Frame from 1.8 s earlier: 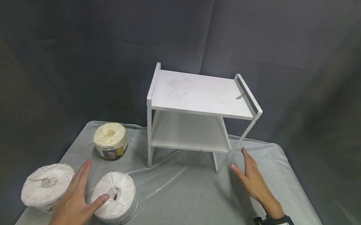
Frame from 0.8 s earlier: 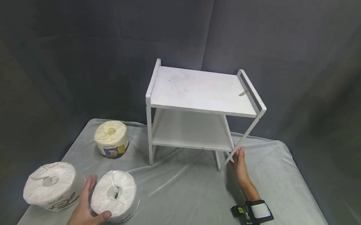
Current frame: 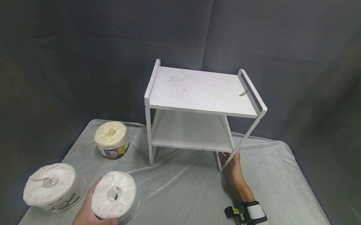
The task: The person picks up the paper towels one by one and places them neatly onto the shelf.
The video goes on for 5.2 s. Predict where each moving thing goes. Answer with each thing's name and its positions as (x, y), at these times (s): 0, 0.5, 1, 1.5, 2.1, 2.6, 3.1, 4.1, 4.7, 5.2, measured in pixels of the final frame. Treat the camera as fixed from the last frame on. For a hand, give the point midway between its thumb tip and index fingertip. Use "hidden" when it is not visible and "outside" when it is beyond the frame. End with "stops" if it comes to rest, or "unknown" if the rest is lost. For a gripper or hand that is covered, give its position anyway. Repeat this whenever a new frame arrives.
white wrapped paper roll: (116, 198) (116, 197) (118, 196) (119, 196) (120, 194) (123, 189) (136, 185) (159, 171) (173, 158) (182, 148)
left hand: (113, 191) (116, 191) (120, 192) (124, 191) (123, 189) (124, 186) (137, 180) (159, 167) (172, 154) (180, 144)

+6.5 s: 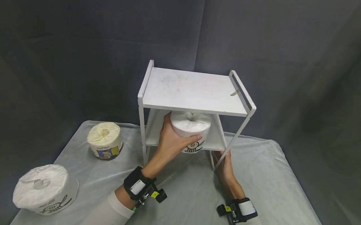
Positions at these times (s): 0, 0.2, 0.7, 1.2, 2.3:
white wrapped paper roll: (191, 129) (193, 127) (198, 125) (202, 123) (209, 120)
left hand: (187, 122) (190, 121) (195, 117) (202, 115) (209, 112)

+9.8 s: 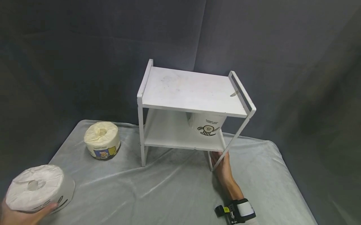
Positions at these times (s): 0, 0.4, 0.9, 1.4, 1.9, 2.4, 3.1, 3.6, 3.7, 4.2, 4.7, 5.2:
white wrapped paper roll: (40, 189) (41, 188) (40, 187) (41, 188) (49, 183) (70, 179) (101, 176) (125, 168) (129, 167) (150, 162) (164, 153) (171, 143)

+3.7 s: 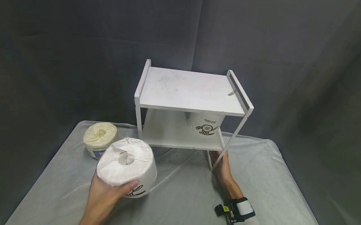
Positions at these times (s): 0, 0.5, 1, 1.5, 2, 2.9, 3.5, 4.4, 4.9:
white wrapped paper roll: (127, 167) (148, 162) (161, 152) (169, 142) (174, 135) (176, 124) (175, 119) (174, 116) (173, 116)
left hand: (131, 164) (149, 158) (162, 147) (169, 136) (173, 130) (174, 116) (176, 110) (175, 106) (174, 106)

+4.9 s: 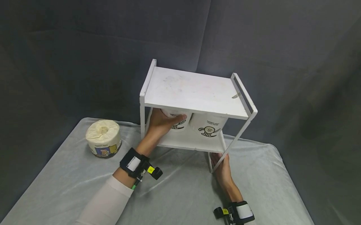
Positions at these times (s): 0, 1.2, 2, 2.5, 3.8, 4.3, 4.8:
left hand: (177, 107) (172, 125) (169, 158) (152, 170) (99, 162) (95, 155) (100, 148)

